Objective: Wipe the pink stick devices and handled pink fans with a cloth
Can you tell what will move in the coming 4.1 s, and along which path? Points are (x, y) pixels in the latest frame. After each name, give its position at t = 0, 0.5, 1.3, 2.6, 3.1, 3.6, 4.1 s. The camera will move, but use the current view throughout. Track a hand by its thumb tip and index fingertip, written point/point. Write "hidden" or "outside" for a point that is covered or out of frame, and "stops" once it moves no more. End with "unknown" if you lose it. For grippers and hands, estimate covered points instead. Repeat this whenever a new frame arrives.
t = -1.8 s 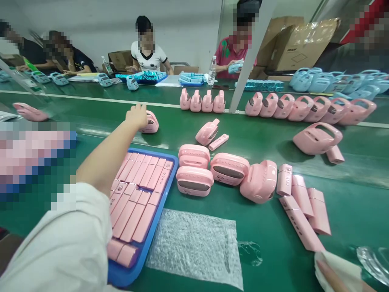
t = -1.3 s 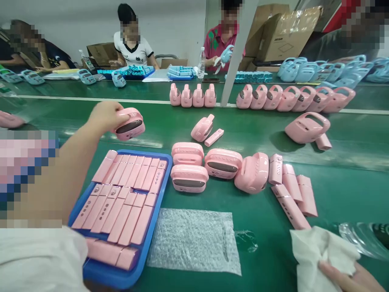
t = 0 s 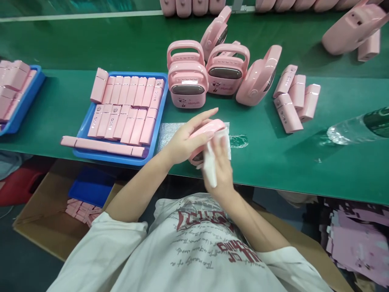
white wiping cloth: (211, 161) (223, 175) (231, 130) (241, 115) (217, 140) (249, 104) (252, 129)
pink fan with handle: (205, 140) (206, 142) (203, 135) (207, 142) (207, 173) (208, 161) (202, 129)
left hand: (213, 136)/(220, 114) (201, 130)/(212, 118) (211, 166)/(206, 129) (212, 163)/(203, 131) (205, 185)/(206, 148) (196, 171)/(205, 147) (166, 120)/(198, 122)
right hand: (204, 167)/(210, 148) (233, 176)/(227, 167) (214, 162)/(206, 125) (239, 125)/(224, 109) (215, 146)/(193, 129) (245, 114)/(224, 117) (241, 132)/(223, 112)

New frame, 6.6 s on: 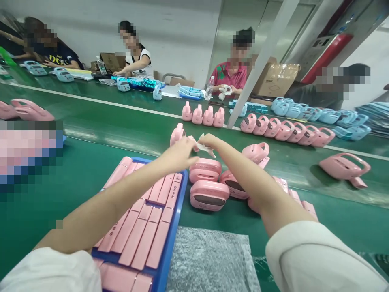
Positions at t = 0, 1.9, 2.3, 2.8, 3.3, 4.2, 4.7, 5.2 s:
white wiping cloth: (207, 149) (283, 233) (198, 178) (152, 148) (238, 244) (283, 267) (302, 232) (286, 250)
pink fan with handle: (209, 195) (128, 130) (130, 131) (141, 130) stops
pink stick device: (194, 145) (209, 145) stops
pink stick device: (309, 211) (233, 201) (166, 142) (154, 142) stops
pink stick device: (119, 173) (119, 173) (119, 173) (119, 173) (183, 258) (259, 261) (287, 265) (267, 254)
left hand: (196, 161)/(195, 152) (125, 128)/(118, 127) (129, 153)/(124, 149) (123, 180)/(120, 178) (191, 282)/(189, 239) (237, 220)/(273, 241) (278, 241)/(283, 279) (246, 220)/(270, 247)
right hand: (196, 141)/(202, 143) (261, 208)/(247, 204) (162, 141)/(164, 143) (148, 135)/(151, 140) (231, 237)/(228, 229) (281, 289)/(273, 271) (324, 228)/(298, 213) (283, 259)/(267, 233)

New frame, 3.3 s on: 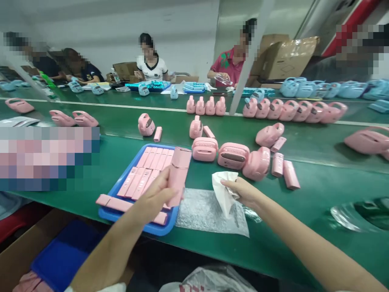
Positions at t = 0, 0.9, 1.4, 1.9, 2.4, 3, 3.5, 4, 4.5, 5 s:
white wiping cloth: (224, 189) (251, 195) (279, 182) (260, 191) (252, 205) (269, 188) (257, 242) (257, 246) (258, 252) (251, 222)
pink stick device: (178, 176) (235, 195) (247, 190) (244, 197) (242, 183) (243, 191) (245, 192) (285, 186) (286, 196) (286, 196)
pink stick device: (114, 203) (114, 203) (114, 203) (114, 203) (114, 203) (114, 203) (114, 203) (114, 203) (114, 203) (94, 207)
left hand: (182, 184)/(184, 174) (222, 172)/(252, 187) (246, 178)/(250, 201) (234, 176)/(252, 194) (223, 173)/(253, 190) (248, 182)/(254, 186) (255, 201)/(251, 186) (294, 207)/(291, 194) (131, 191)/(112, 190) (109, 192)/(92, 190)
right hand: (218, 183)/(219, 182) (250, 209)/(241, 194) (294, 176)/(277, 170) (258, 197)/(248, 182) (253, 214)/(244, 203) (270, 179)/(259, 178) (250, 244)/(249, 239) unknown

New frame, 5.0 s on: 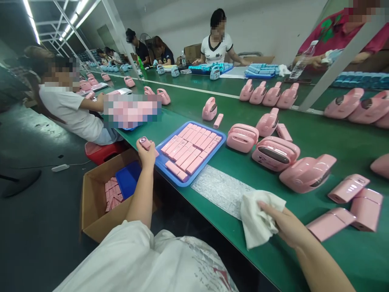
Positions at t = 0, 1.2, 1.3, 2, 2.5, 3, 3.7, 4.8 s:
white wiping cloth: (259, 216) (313, 203) (322, 200) (274, 191) (313, 196) (262, 201) (265, 191) (278, 225)
pink stick device: (147, 146) (271, 191) (271, 194) (255, 201) (258, 185) (262, 184) (256, 190) (325, 229)
left hand: (156, 141)/(148, 137) (280, 195)/(284, 182) (283, 192)/(285, 189) (247, 164)/(282, 193) (262, 165)/(273, 186) (247, 163)/(275, 190) (259, 175)/(272, 185) (330, 226)/(338, 223)

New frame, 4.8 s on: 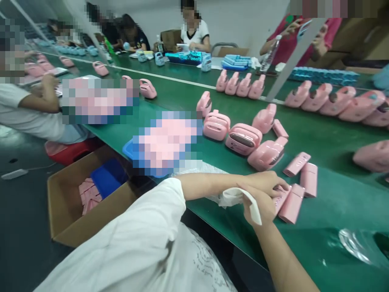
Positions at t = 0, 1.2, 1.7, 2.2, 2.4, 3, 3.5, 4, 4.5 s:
white wiping cloth: (240, 200) (251, 181) (271, 173) (239, 175) (260, 169) (274, 173) (280, 172) (235, 177) (263, 171)
pink stick device: (279, 200) (282, 187) stops
pink stick device: hidden (155, 143) (241, 162) (238, 175) (237, 180) (241, 168) (240, 173) (241, 163) (235, 170)
left hand: (282, 196)/(288, 193) (159, 150)/(160, 142) (242, 150)/(256, 165) unknown
right hand: (243, 197)/(237, 183) (255, 172)/(254, 172) (273, 166)/(274, 162) (234, 183)/(227, 171) (242, 179)/(239, 166) (275, 169)/(268, 163) (273, 171)/(265, 164) (234, 180)/(231, 170) (269, 171)/(261, 162)

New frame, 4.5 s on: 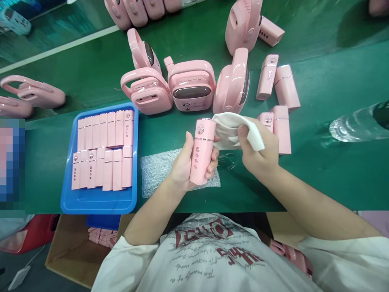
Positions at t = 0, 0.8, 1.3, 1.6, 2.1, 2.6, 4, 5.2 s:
white wiping cloth: (236, 131) (225, 157) (218, 173) (263, 156) (238, 145) (237, 146) (237, 147) (270, 124)
pink stick device: (202, 151) (203, 151) (202, 140) (200, 152) (203, 153) (205, 154) (204, 155) (209, 155)
left hand: (189, 128)/(220, 139) (189, 126)/(217, 140) (178, 127)/(218, 135) (184, 128)/(212, 141) (204, 142)/(214, 141) (206, 147)/(216, 141) (206, 146)/(217, 140) (212, 147)/(216, 145)

